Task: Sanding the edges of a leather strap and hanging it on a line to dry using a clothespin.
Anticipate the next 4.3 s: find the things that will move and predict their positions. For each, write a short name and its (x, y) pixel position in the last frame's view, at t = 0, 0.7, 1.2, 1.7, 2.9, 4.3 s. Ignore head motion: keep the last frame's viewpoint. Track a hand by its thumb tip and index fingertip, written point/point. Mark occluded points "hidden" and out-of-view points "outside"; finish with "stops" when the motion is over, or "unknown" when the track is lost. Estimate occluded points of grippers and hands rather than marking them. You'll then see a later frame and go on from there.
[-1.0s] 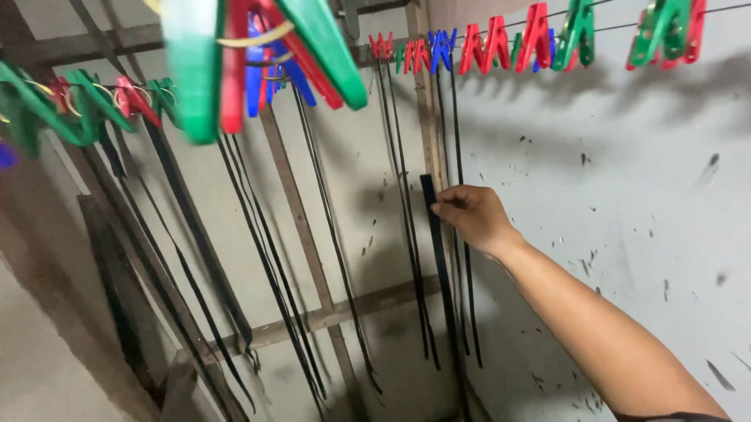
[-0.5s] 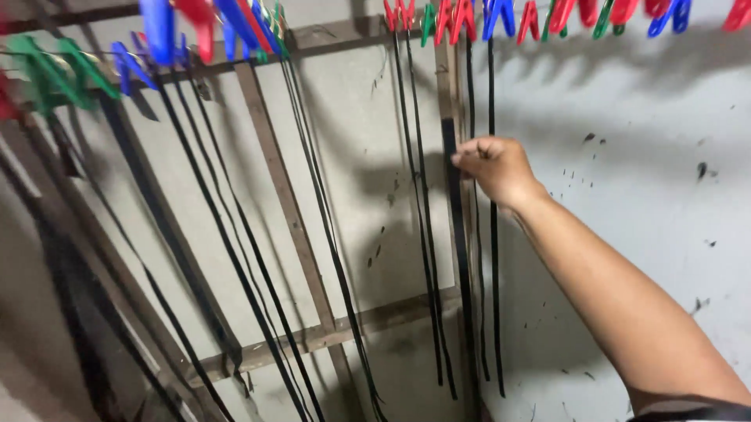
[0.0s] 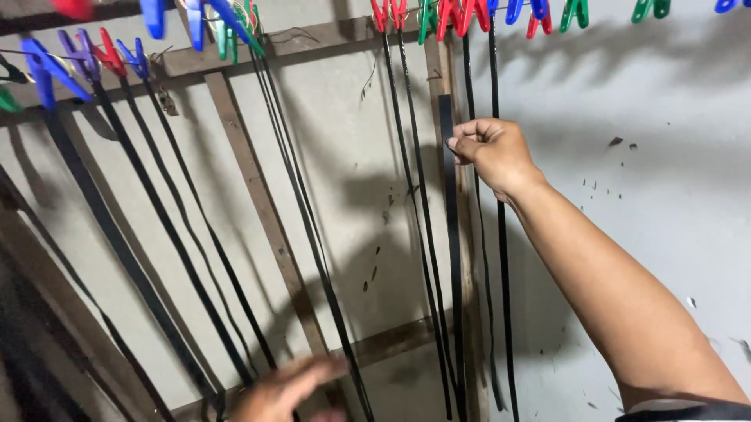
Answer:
black leather strap: (454, 252) (471, 184) (474, 169) (481, 164) (475, 160) (453, 168)
green plastic clothespin: (426, 21) (426, 21) (436, 15) (436, 18) (441, 5) (425, 6)
left hand: outside/(354, 366) (458, 33)/(429, 8) (419, 34)/outside (407, 4)/(423, 8) outside outside
right hand: (451, 138)/(453, 138) (469, 92)/(469, 88) (468, 82)/(471, 77) (465, 80)/(463, 68) (455, 68)/(451, 57) (458, 134)/(439, 122)

